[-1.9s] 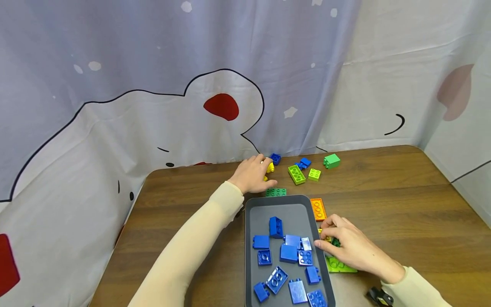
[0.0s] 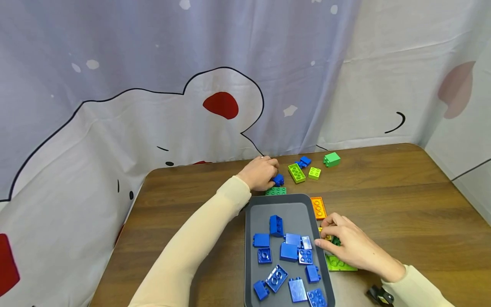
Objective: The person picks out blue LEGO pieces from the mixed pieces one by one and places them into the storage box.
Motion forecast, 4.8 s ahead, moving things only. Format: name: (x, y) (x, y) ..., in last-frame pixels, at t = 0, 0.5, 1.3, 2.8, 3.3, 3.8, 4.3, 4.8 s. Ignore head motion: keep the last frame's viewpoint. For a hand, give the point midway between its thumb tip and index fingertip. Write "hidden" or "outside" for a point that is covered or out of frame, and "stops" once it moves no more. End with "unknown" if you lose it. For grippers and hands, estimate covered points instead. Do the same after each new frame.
small blue LEGO brick: (278, 180) (279, 180) (276, 191) (273, 182) (261, 185) (254, 190) (261, 219) (261, 219)
left hand: (270, 180) (277, 181) (273, 188) (271, 182) (260, 183) (253, 188) (251, 198) (245, 212)

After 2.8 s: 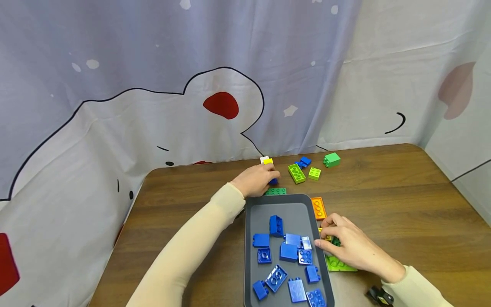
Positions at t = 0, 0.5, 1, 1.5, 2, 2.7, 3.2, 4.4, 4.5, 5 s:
small blue LEGO brick: (273, 182) (261, 185) (254, 190) (261, 219) stops
left hand: (271, 182) (260, 183) (252, 188) (251, 198) (245, 212) (242, 234) (244, 239) stops
right hand: (313, 242) (313, 242) (313, 242) (313, 242) (313, 242) (313, 242) (312, 208) (297, 167) (297, 167) (301, 164)

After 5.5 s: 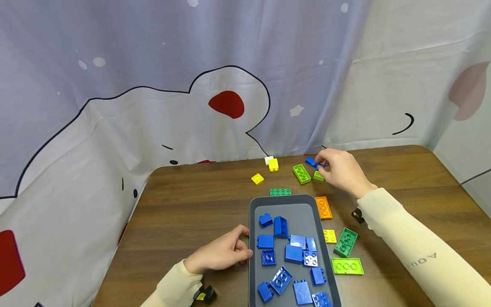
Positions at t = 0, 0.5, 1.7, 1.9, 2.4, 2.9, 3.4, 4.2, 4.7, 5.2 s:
blue star-shaped LEGO piece: (319, 165) (309, 190) (306, 228) stops
small flat blue LEGO brick: (311, 161) (311, 161) (311, 161) (311, 161) (311, 161) (311, 162) (312, 164) (313, 169) (304, 195) (295, 220)
right hand: (313, 165) (304, 190) (299, 187) (300, 181) (302, 169) (304, 163) (305, 166) (304, 171) (296, 198) (286, 219)

